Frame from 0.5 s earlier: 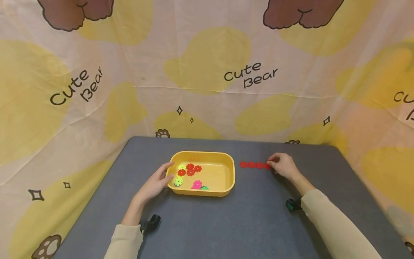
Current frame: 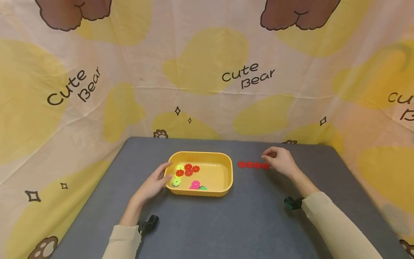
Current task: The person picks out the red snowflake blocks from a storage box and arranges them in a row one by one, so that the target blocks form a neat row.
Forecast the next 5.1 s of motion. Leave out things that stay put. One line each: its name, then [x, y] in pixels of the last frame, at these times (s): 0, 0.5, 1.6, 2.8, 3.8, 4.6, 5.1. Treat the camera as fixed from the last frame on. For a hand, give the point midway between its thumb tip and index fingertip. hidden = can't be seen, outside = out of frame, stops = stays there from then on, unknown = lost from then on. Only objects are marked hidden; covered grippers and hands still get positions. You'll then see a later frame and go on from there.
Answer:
red snowflake block: [196, 169] [196, 169] [196, 169] [196, 169] [200, 166] [223, 164] [250, 163]
right hand: [260, 157] [244, 153] [197, 162] [191, 173] [195, 170] [219, 167] [245, 165]

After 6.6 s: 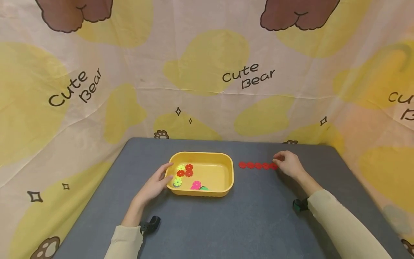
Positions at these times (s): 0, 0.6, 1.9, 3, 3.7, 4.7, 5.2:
red snowflake block: [189, 173] [189, 173] [189, 173] [188, 173] [190, 173] [199, 174] [215, 172]
right hand: [271, 160] [256, 154] [203, 162] [184, 175] [186, 176] [194, 178] [211, 176]

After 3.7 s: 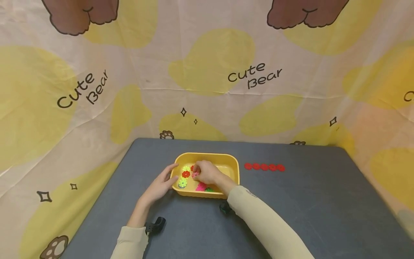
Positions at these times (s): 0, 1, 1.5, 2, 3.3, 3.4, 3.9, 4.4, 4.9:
red snowflake block: [195, 174] [204, 175] [221, 174] [249, 168] [289, 169] stops
right hand: [191, 176] [199, 179] [216, 177] [245, 170] [286, 167] [285, 168] [286, 165] [272, 164] [247, 169]

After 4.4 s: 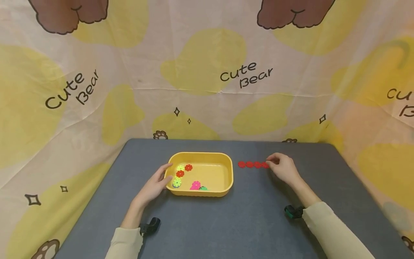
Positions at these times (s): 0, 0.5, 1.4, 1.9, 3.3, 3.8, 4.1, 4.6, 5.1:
red snowflake block: [188, 168] [188, 168] [188, 168] [188, 168] [188, 168] [189, 169] [191, 169] [195, 168] [202, 174]
right hand: [265, 162] [241, 167] [210, 164] [199, 164] [184, 172] [184, 173] [186, 172] [188, 171] [196, 177]

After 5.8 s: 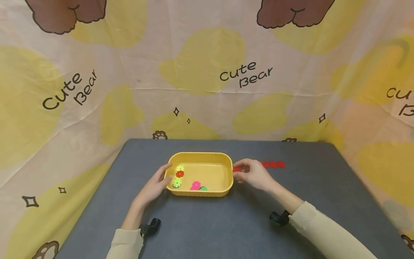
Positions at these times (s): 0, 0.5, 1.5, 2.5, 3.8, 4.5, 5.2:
red snowflake block: [237, 170] [268, 162] [291, 165] stops
right hand: [231, 172] [263, 163] [287, 163] [282, 155] [227, 166] [200, 166] [181, 167]

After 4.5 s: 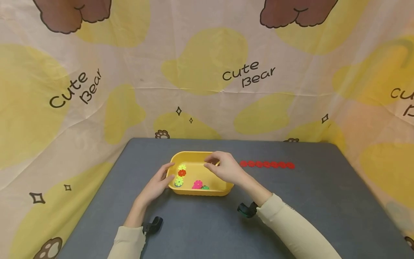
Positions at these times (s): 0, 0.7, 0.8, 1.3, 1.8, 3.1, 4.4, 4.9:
red snowflake block: [182, 173] [182, 173] [182, 173] [181, 173] [181, 172] [184, 171] [234, 168] [268, 167]
right hand: [202, 165] [183, 165] [181, 166] [180, 172] [179, 174] [183, 170] [232, 168] [267, 167]

